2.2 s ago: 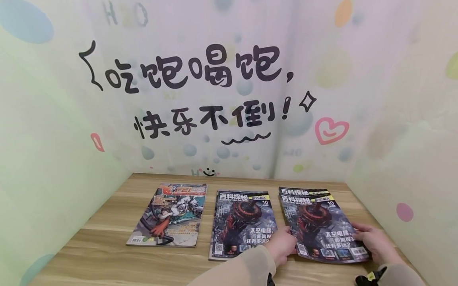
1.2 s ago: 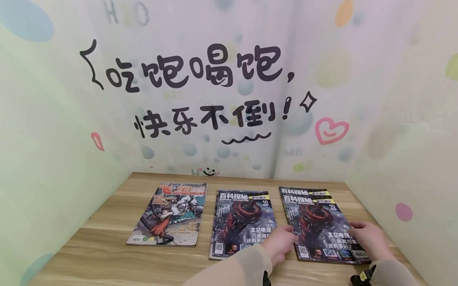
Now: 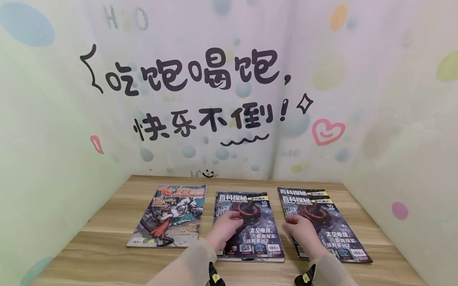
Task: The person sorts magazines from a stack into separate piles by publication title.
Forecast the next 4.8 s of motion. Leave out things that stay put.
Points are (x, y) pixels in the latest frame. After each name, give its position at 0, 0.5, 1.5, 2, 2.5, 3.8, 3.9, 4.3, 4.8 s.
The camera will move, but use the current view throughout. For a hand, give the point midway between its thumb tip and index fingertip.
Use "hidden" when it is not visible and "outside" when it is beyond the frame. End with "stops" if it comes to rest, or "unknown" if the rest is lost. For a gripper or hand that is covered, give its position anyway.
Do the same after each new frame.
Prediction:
left hand: (241, 216) (220, 218) (216, 226) stops
right hand: (284, 221) (275, 224) (271, 229) (272, 228) (272, 228) (273, 224) stops

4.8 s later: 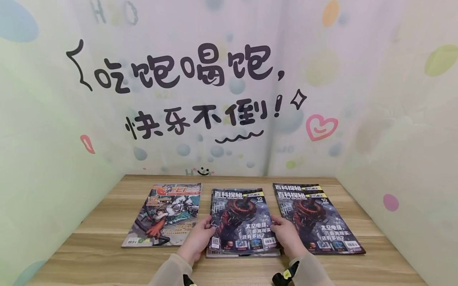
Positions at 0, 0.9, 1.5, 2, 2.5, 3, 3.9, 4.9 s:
dark science magazine with red machine cover: (240, 218) (241, 221) (241, 220) (245, 218) (264, 217) (285, 218) (313, 225) (322, 232)
left hand: (213, 221) (212, 223) (212, 222) (216, 220) (234, 219) (255, 221) (282, 229) unknown
right hand: (271, 220) (270, 221) (270, 220) (276, 218) (293, 218) (315, 218) unknown

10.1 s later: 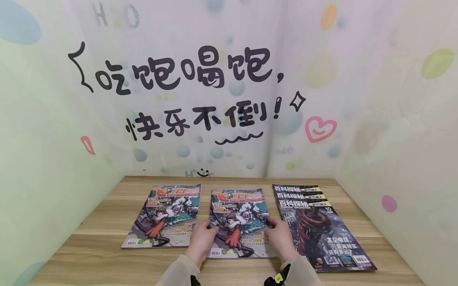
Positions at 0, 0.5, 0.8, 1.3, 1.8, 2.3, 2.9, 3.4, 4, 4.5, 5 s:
colorful comic magazine with orange title: (240, 221) (241, 220) (240, 221) (240, 220) (241, 220) (240, 220) (240, 220) (240, 220) (240, 220) (238, 219) (228, 215)
left hand: (213, 222) (213, 222) (212, 221) (211, 221) (210, 221) (211, 221) (210, 221) (210, 221) (210, 222) (209, 219) (198, 216)
right hand: (267, 223) (267, 222) (267, 222) (268, 220) (269, 220) (269, 220) (269, 221) (269, 221) (269, 222) (269, 220) (258, 216)

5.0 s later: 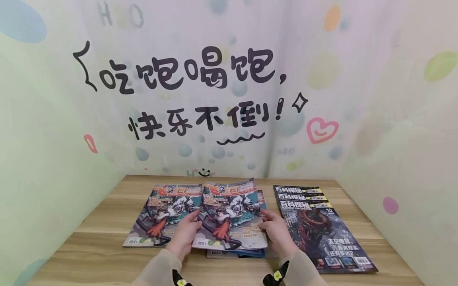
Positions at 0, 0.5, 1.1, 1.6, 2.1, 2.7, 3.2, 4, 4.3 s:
colorful comic magazine with orange title: (230, 215) (206, 215) (180, 219) (169, 224) (164, 223) stops
left hand: (199, 215) (175, 216) (152, 219) (140, 222) (134, 225) (133, 227) (145, 218) (203, 219) (210, 219)
right hand: (259, 216) (236, 213) (212, 216) (198, 221) (193, 227) (194, 233) (200, 236) (240, 223) (249, 221)

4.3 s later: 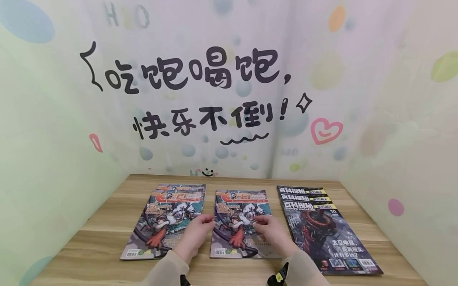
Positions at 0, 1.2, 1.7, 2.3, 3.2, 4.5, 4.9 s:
right hand: (253, 221) (269, 223) stops

